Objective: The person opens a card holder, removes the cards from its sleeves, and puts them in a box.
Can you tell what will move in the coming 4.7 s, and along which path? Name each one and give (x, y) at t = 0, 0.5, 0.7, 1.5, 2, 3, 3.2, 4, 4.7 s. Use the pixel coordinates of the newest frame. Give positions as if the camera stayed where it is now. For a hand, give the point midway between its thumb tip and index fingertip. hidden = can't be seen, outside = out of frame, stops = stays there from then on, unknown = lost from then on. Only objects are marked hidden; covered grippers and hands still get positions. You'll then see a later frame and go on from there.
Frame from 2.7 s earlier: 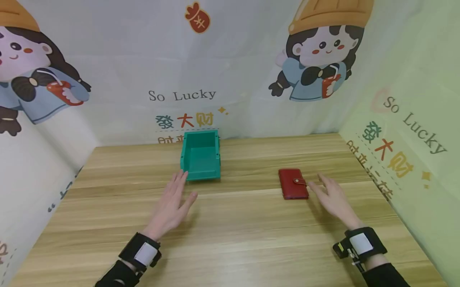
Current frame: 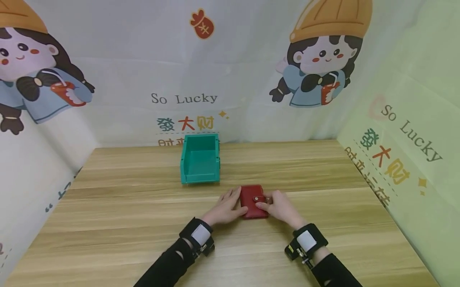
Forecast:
red card holder: (253, 201) (239, 207) (237, 208) (236, 214) stops
left hand: (238, 193) (225, 197) (223, 198) (223, 205) stops
right hand: (250, 198) (237, 201) (238, 201) (234, 210) (233, 211) (235, 210) (235, 209) (236, 208) (254, 205)

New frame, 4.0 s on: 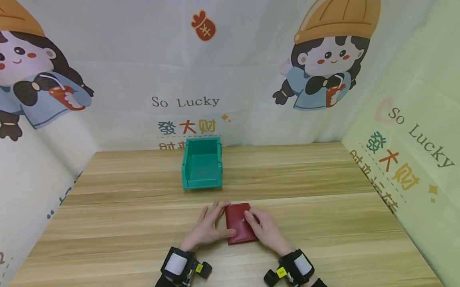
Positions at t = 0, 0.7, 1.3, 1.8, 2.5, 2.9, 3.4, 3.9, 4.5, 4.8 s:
red card holder: (240, 223) (240, 223) (240, 223) (240, 222) (239, 223) (236, 223) (237, 224) (230, 225) (225, 226) (224, 226)
left hand: (227, 212) (227, 212) (227, 211) (228, 211) (228, 208) (231, 204) (229, 202) (214, 199) (202, 205) (201, 206)
right hand: (239, 214) (257, 211) (257, 211) (245, 209) (241, 207) (236, 211) stops

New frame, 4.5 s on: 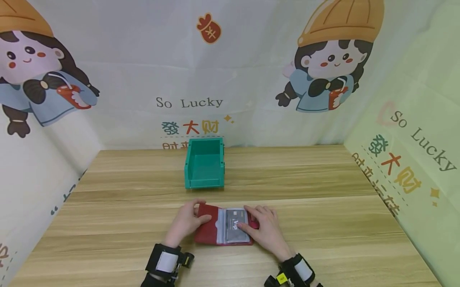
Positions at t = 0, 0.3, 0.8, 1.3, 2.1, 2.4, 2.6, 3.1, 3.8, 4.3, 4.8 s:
black VIP card: (236, 225) (236, 225) (236, 225) (236, 225) (235, 226) (235, 226) (235, 226) (231, 226) (228, 226) (218, 223) (211, 193)
left hand: (204, 205) (203, 206) (206, 209) (217, 213) (221, 216) (221, 217) (221, 218) (218, 219) (217, 220) (209, 215) (202, 189)

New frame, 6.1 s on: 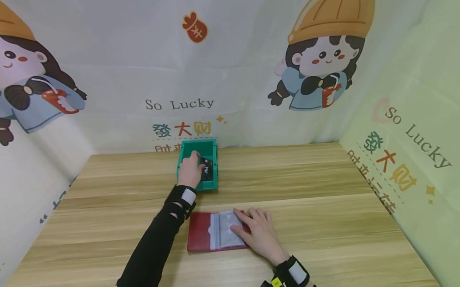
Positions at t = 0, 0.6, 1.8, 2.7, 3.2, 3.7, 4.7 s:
left hand: (199, 159) (202, 169) (204, 172) (214, 219) (212, 211) (213, 211) (206, 214)
right hand: (227, 213) (228, 214) (228, 213) (226, 210) (225, 214) (215, 220) (227, 212)

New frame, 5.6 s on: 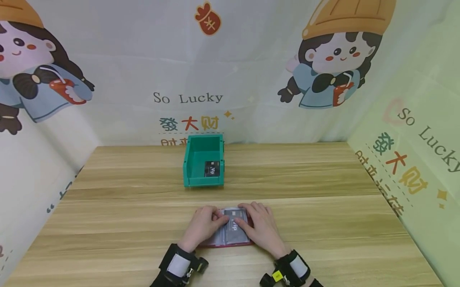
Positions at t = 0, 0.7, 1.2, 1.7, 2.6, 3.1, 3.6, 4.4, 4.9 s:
black VIP card: (235, 226) (233, 225) (228, 225) (224, 225) (209, 198) (209, 175) (210, 168) stops
left hand: (221, 214) (219, 214) (216, 213) (214, 213) (201, 186) (198, 171) (201, 165) (203, 164) (207, 168)

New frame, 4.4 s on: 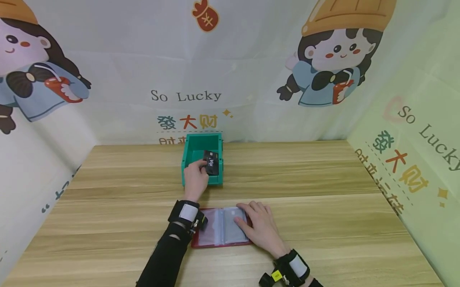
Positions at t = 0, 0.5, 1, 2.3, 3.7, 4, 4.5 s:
left hand: (202, 163) (206, 167) (210, 173) (218, 197) (219, 210) (220, 207) (218, 204)
right hand: (230, 207) (230, 207) (230, 207) (230, 207) (234, 212) (227, 214) (221, 219)

